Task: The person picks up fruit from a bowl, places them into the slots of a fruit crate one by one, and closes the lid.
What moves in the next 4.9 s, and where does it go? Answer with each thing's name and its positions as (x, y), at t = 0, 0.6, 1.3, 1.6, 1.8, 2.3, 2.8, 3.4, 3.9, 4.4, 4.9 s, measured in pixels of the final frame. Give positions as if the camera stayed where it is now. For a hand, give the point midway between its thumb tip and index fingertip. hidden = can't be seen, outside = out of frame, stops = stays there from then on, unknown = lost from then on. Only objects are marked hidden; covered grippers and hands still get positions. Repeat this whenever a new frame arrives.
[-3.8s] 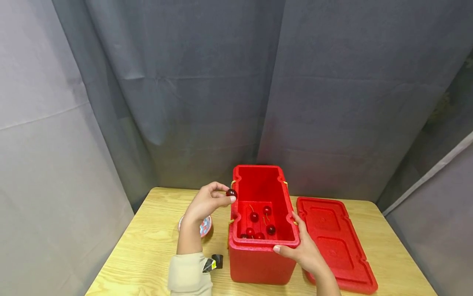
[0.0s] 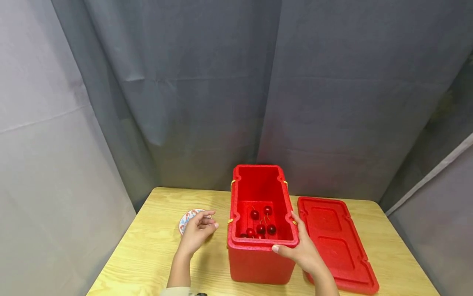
bright red cherry: hidden (193, 222) (199, 223) (201, 223) (203, 222) (205, 221) (204, 215) (203, 212) (205, 200) (214, 191) (224, 183)
left hand: (223, 217) (202, 219) (205, 216) (208, 220) (210, 221) (214, 222) (214, 215) (213, 210) (214, 199) (222, 190) (232, 182)

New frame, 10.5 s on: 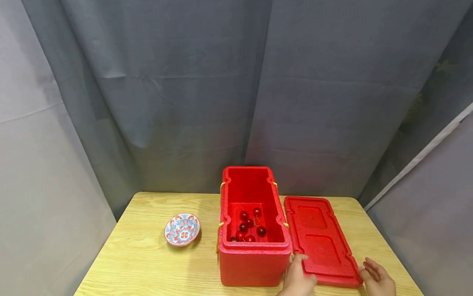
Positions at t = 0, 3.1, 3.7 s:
red foam crate lid: (321, 240) (329, 230) (306, 218)
left hand: (317, 265) (306, 266) (280, 248)
right hand: (366, 258) (380, 261) (351, 245)

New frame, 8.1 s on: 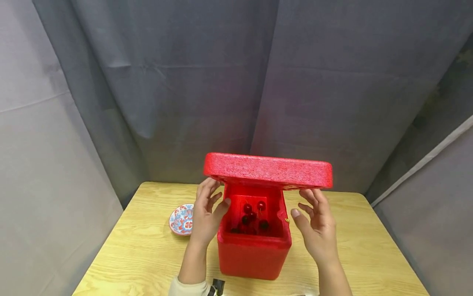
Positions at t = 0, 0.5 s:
red foam crate lid: (268, 172) (272, 188)
right hand: (307, 195) (316, 198)

